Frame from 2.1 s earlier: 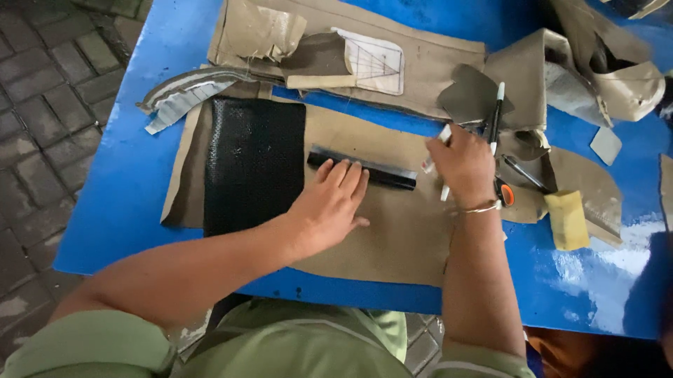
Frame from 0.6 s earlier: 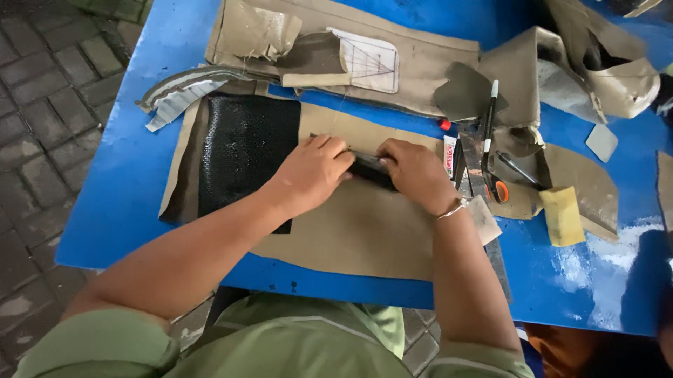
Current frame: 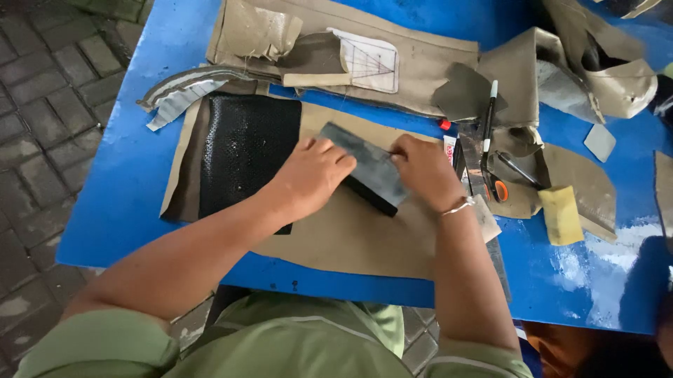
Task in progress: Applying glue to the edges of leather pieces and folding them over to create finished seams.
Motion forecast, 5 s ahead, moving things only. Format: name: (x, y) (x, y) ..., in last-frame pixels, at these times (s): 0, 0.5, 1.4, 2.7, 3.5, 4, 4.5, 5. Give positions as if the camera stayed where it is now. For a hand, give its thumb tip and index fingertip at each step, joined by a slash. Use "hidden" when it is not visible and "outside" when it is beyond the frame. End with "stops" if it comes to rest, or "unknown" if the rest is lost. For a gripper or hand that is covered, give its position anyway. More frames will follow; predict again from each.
black leather piece with grey backing: (366, 168) (367, 172) (359, 109) (365, 133) (365, 134) (365, 141) (366, 151) (362, 151)
small white glue tube: (449, 151) (449, 151) (449, 151) (449, 151) (449, 151) (449, 151) (449, 150) (430, 145)
left hand: (336, 177)/(346, 167) (332, 157)/(333, 159) (339, 155)/(340, 138) (337, 176)/(337, 154) (329, 178)/(330, 152) (345, 234)/(340, 207) (366, 259)/(354, 225) (363, 277)/(355, 228)
right hand: (394, 157)/(394, 153) (402, 178)/(396, 158) (376, 163)/(373, 149) (357, 206)/(362, 195) (349, 208)/(354, 201) (359, 215)/(355, 216) (441, 162)/(460, 144) (440, 164)/(446, 170)

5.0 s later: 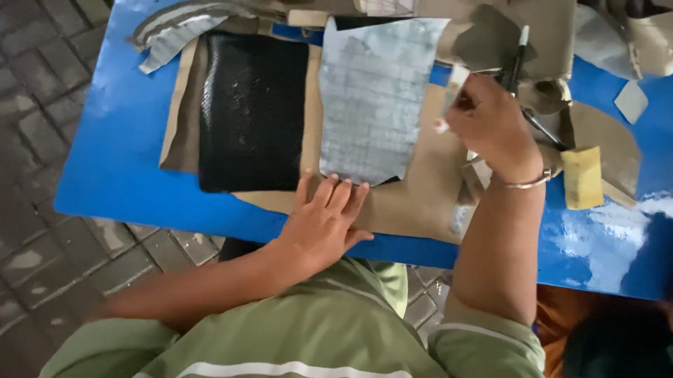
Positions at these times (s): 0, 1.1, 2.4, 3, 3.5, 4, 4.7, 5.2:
small white glue tube: (452, 92) (359, 165) (396, 181) (356, 171) (329, 166) (375, 174) (406, 178) (398, 179)
left hand: (370, 235)/(364, 184) (371, 240)/(356, 192) (370, 246)/(359, 192) (361, 245)/(352, 198) (360, 244)/(356, 202) (359, 247)/(347, 197) (367, 241)/(355, 186) (368, 242)/(356, 188)
right hand: (460, 116)/(467, 122) (349, 171)/(356, 165) (384, 177)/(392, 175) (348, 172)/(354, 171) (320, 167)/(326, 163) (364, 173)/(371, 174) (405, 173)/(402, 173) (388, 175)/(395, 176)

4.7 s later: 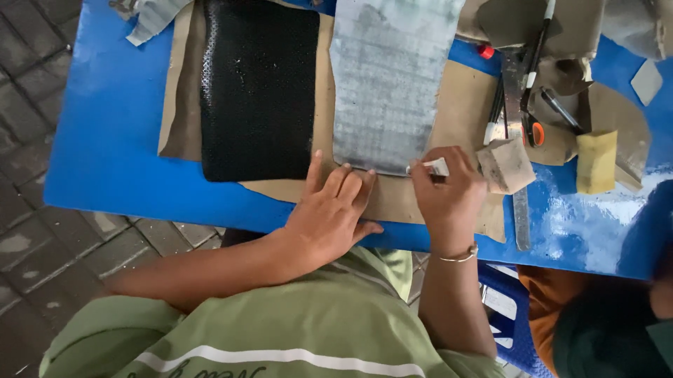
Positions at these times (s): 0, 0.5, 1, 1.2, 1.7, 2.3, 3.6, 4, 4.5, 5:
small white glue tube: (432, 167) (423, 169) (389, 164) (383, 163) (360, 158) (412, 164) (406, 163) (392, 162) (367, 160) (407, 165)
left hand: (383, 230)/(372, 173) (383, 231)/(373, 175) (381, 236)/(367, 181) (377, 233)/(362, 186) (379, 232)/(369, 188) (383, 232)/(370, 174) (378, 234)/(368, 178) (375, 240)/(366, 180) (379, 235)/(361, 190) (379, 237)/(367, 180)
right hand: (426, 160)/(424, 161) (408, 162)/(416, 164) (372, 160)/(383, 162) (366, 160)/(375, 161) (342, 152)/(350, 151) (394, 160)/(404, 160) (387, 160)/(397, 161) (376, 158)/(383, 159) (345, 159)/(356, 157) (386, 162)/(398, 161)

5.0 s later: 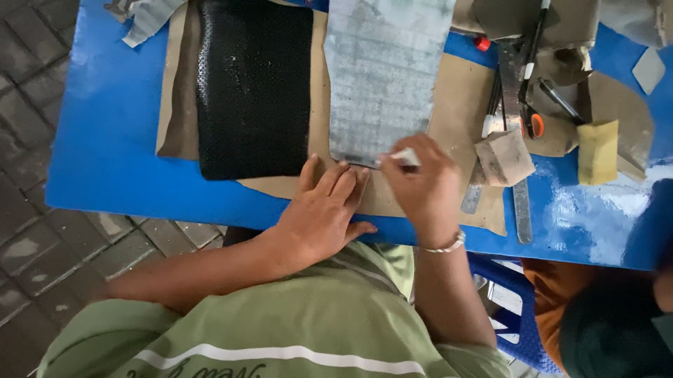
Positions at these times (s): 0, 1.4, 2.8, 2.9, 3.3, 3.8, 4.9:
small white glue tube: (403, 158) (359, 150) (385, 158) (389, 157) (391, 159) (403, 161) (405, 159)
right hand: (382, 156)/(394, 154) (342, 150)/(350, 147) (366, 157)/(376, 155) (369, 157)/(380, 155) (371, 157)/(383, 157) (389, 159)/(395, 158) (386, 158)/(395, 156)

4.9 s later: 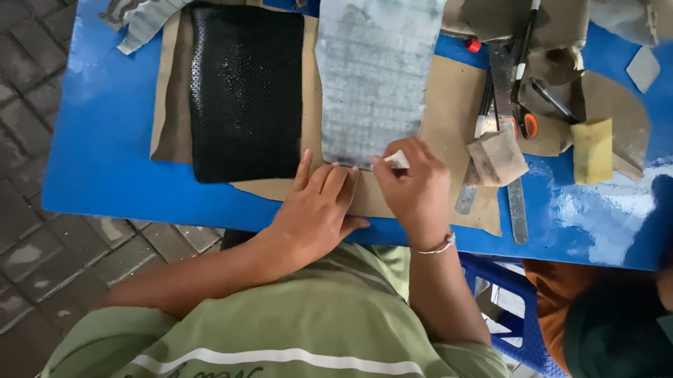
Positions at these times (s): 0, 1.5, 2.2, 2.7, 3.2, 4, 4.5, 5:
small white glue tube: (395, 160) (376, 153) (413, 160) (422, 162) (451, 156) (458, 155) stops
left hand: (369, 223)/(353, 173) (366, 227)/(352, 182) (370, 222)/(356, 173) (370, 221)/(355, 173) (368, 219)/(355, 171) (328, 162)/(335, 155) (329, 157)/(335, 159) (354, 173)/(358, 161)
right hand: (377, 159)/(385, 157) (361, 154)/(369, 152) (397, 158)/(404, 160) (406, 163)/(413, 162) (445, 159)/(480, 128) (393, 169)/(394, 159) (397, 164)/(390, 164) (401, 162)/(386, 162)

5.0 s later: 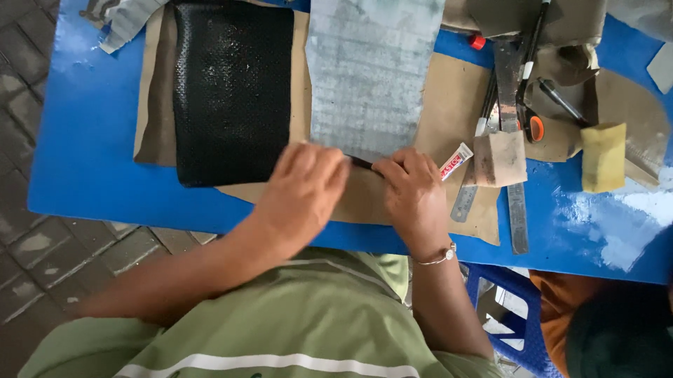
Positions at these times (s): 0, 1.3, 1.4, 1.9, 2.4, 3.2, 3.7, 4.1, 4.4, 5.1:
small white glue tube: (454, 162) (454, 162) (454, 162) (454, 162) (454, 162) (454, 162) (449, 162) (440, 127) (353, 118) (383, 141)
left hand: (341, 182)/(345, 169) (360, 217)/(356, 166) (354, 207)/(353, 167) (339, 157)/(332, 168) (334, 148)/(329, 163) (356, 191)/(358, 159) (372, 205)/(365, 160) (369, 207)/(366, 161) stops
right hand: (391, 170)/(376, 169) (373, 183)/(362, 166) (374, 180)/(361, 165) (372, 165)/(375, 158) (383, 172)/(370, 162) (377, 183)/(364, 163) (430, 170)/(459, 155) (423, 151)/(448, 115) (333, 141)/(339, 118) (371, 159)/(373, 136)

